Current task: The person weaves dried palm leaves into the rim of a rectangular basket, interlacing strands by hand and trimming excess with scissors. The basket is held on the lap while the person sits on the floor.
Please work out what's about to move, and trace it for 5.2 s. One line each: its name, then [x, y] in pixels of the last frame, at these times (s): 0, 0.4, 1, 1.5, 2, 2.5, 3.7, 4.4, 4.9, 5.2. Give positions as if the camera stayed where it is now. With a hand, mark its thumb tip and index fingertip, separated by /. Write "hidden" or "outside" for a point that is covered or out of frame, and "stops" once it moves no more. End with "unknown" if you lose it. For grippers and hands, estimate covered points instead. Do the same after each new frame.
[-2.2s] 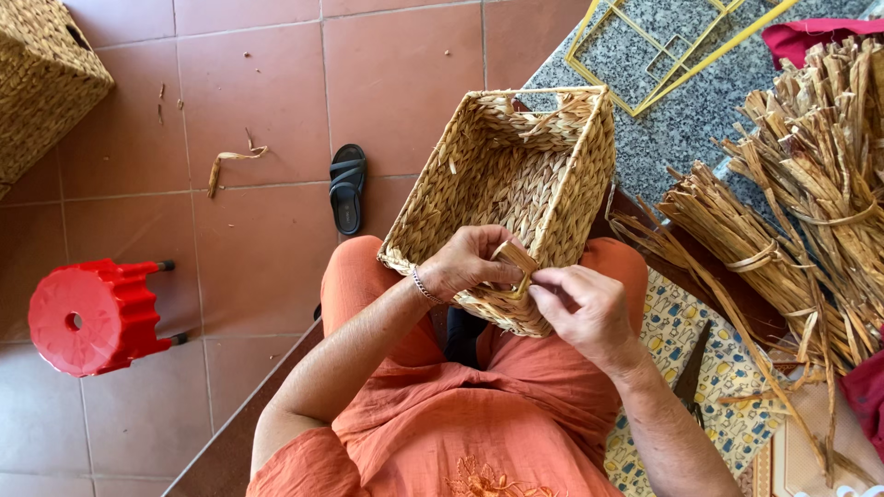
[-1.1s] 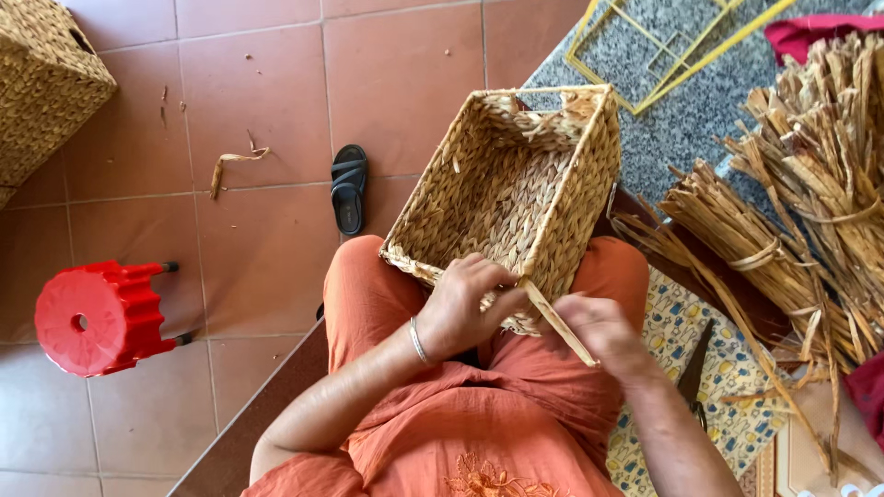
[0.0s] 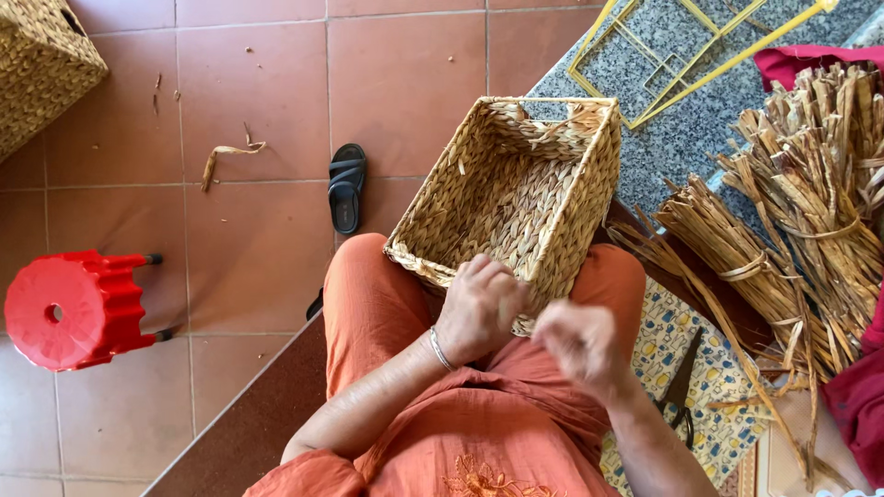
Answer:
small rectangular woven basket: [507, 204] [510, 200] [510, 200] [525, 200] [532, 203] [530, 199] stops
short flat dried leaf strip: [507, 290] [486, 252] [504, 274] [564, 246] [578, 252] [587, 259] [574, 295] [573, 301] [578, 297] [587, 266]
left hand: [525, 287]/[517, 296] [487, 247]/[476, 204] [463, 268]/[471, 259] [547, 232]/[560, 231] [564, 253]/[576, 237] [574, 280]/[578, 265] [561, 277]/[576, 250] [562, 275]/[555, 266] [569, 296]/[584, 275] [582, 251]/[582, 243]
right hand: [548, 314]/[540, 331] [533, 282]/[523, 258] [514, 308]/[539, 287] [556, 291]/[588, 273] [568, 291]/[601, 278] [570, 295]/[606, 292] [585, 308]/[586, 323] [575, 307]/[572, 330] [579, 322]/[567, 334] [605, 287]/[609, 275]

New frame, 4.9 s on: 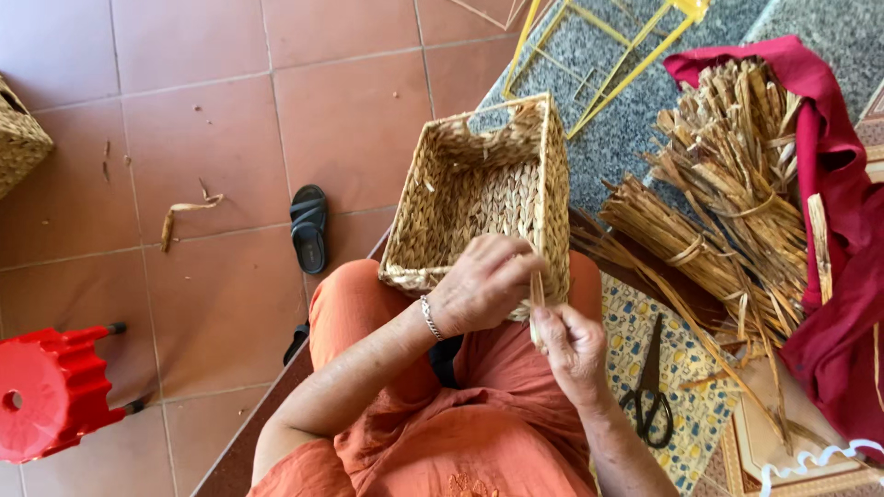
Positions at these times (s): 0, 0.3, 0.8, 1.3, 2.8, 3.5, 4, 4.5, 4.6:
short flat dried leaf strip: [537, 291] [542, 263] [531, 249] [535, 254] [523, 288] [522, 266] [520, 258] stops
left hand: [527, 290]/[536, 267] [536, 250]/[534, 242] [518, 238]/[528, 231] [525, 246]/[532, 237] [519, 278]/[537, 251] [502, 291]/[518, 273] [509, 251]/[511, 249] [501, 255]/[515, 249] [508, 259]/[520, 253]
right hand: [542, 316]/[533, 329] [559, 278]/[562, 267] [530, 275]/[561, 256] [536, 279]/[565, 260] [518, 309]/[525, 311] [525, 270]/[525, 253] [518, 266]/[527, 261] [511, 278]/[536, 246] [509, 279]/[535, 245]

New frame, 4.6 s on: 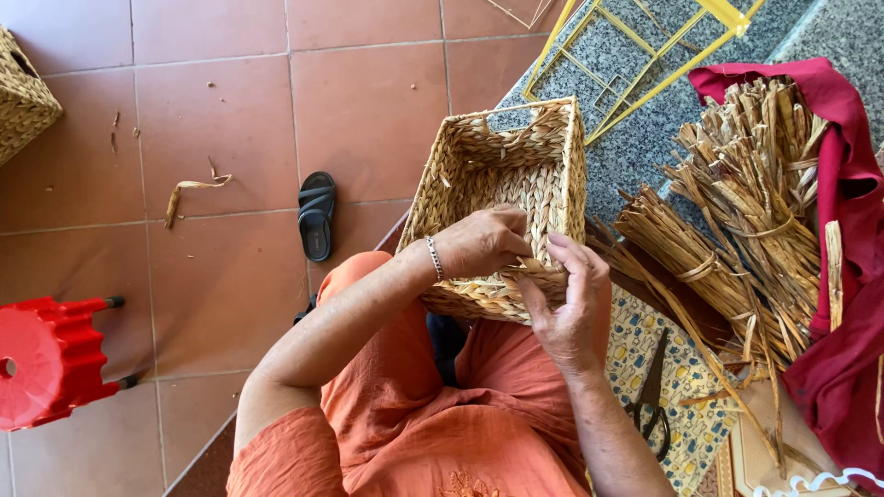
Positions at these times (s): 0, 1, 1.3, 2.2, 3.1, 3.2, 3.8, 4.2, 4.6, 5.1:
short flat dried leaf strip: [529, 261] [535, 261] [532, 259] [531, 259] [524, 278] [521, 280] [522, 274] [519, 265] [522, 261] hidden
left hand: [519, 261]/[531, 256] [521, 264]/[522, 260] [522, 263]/[528, 268] [520, 267]/[525, 263] [507, 277]/[518, 260] [510, 273]/[514, 263] [506, 287]/[519, 260] [517, 256]/[508, 257] [527, 246]/[525, 248] [520, 251]/[515, 268]
right hand: [521, 280]/[550, 248] [524, 281]/[543, 279] [523, 280]/[537, 274] [527, 271]/[536, 273] [519, 284]/[523, 301] [518, 283]/[519, 296] [508, 282]/[518, 301] [525, 272]/[536, 288] [524, 282]/[581, 241] [534, 276]/[581, 224]

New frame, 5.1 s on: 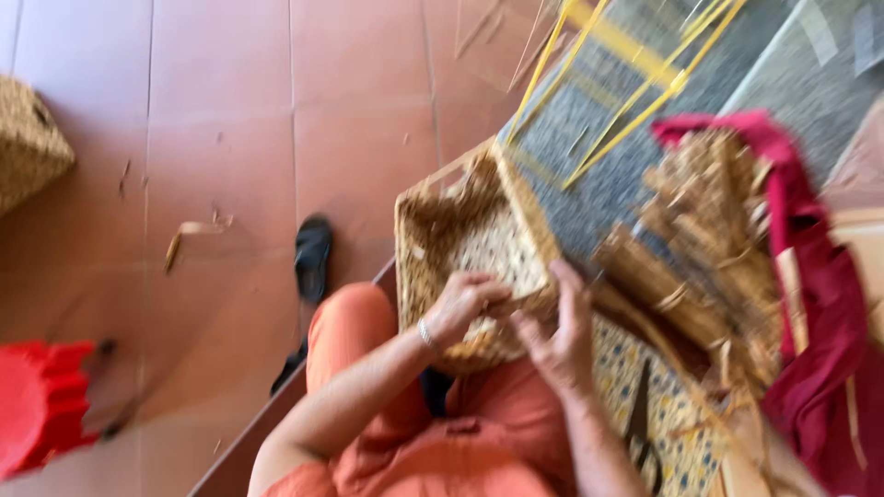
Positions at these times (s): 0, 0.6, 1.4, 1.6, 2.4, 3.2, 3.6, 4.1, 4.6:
small rectangular woven basket: [477, 255] [477, 278] [475, 269] [474, 264] [472, 264] [473, 265] [476, 261] [474, 258] [475, 266]
left hand: [502, 292]/[499, 308] [511, 305]/[518, 298] [504, 302]/[511, 303] [509, 303]/[520, 297] [513, 301]/[520, 301] [519, 301]/[505, 302] [517, 310]/[520, 300] [515, 318]/[519, 300] [514, 322]/[518, 304]
right hand: [516, 313]/[556, 265] [514, 310]/[555, 270] [517, 315]/[560, 275] [522, 315]/[562, 272] [520, 317]/[559, 273] [507, 318]/[549, 296] [512, 308]/[532, 310] stops

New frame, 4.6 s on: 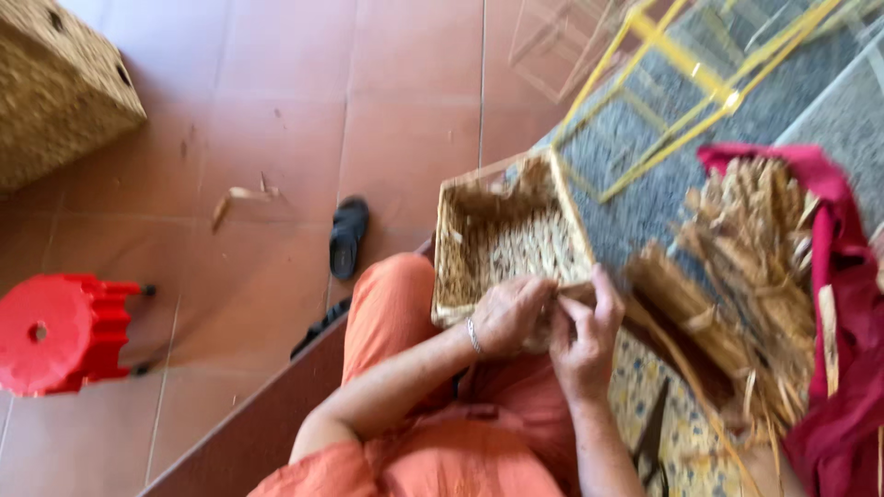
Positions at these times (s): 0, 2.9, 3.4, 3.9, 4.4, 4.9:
small rectangular woven basket: [511, 246] [491, 262] [515, 254] [509, 249] [525, 252] [514, 239]
long thin dried leaf strand: [695, 382] [695, 382] [695, 382] [708, 425] [664, 369] [614, 404]
left hand: [544, 308]/[551, 290] [525, 275]/[522, 273] [536, 274]/[534, 276] [524, 264]/[519, 264] [530, 286]/[543, 273] [538, 314]/[547, 309]
right hand: [555, 307]/[567, 300] [596, 340]/[613, 322] [630, 394]/[646, 379] [671, 364]/[676, 365] [662, 385]/[660, 381] [617, 407]/[612, 401]

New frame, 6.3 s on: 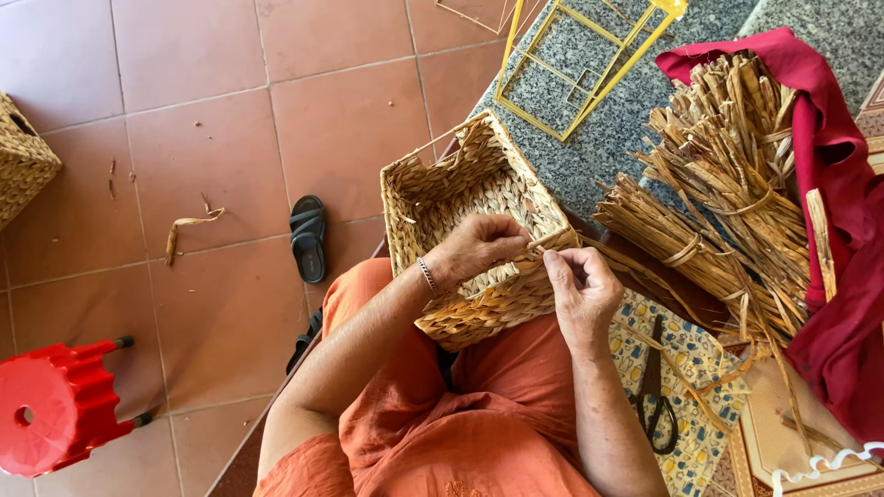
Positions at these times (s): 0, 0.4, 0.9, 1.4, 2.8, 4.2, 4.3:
long thin dried leaf strand: [628, 330] [630, 341] [623, 352] [631, 339] [640, 360] [535, 340] [491, 345]
left hand: [521, 244]/[527, 244] [521, 249]/[527, 249] [539, 253]/[522, 249] [528, 261]/[525, 247] [518, 229]/[520, 232] [522, 282]/[515, 254] [524, 271]/[521, 247]
right hand: [551, 252]/[556, 258] [547, 252]/[555, 265] [564, 249]/[565, 260] [543, 250]/[553, 265] [552, 265]/[554, 260] [527, 352]/[531, 354] [495, 369]/[495, 352]

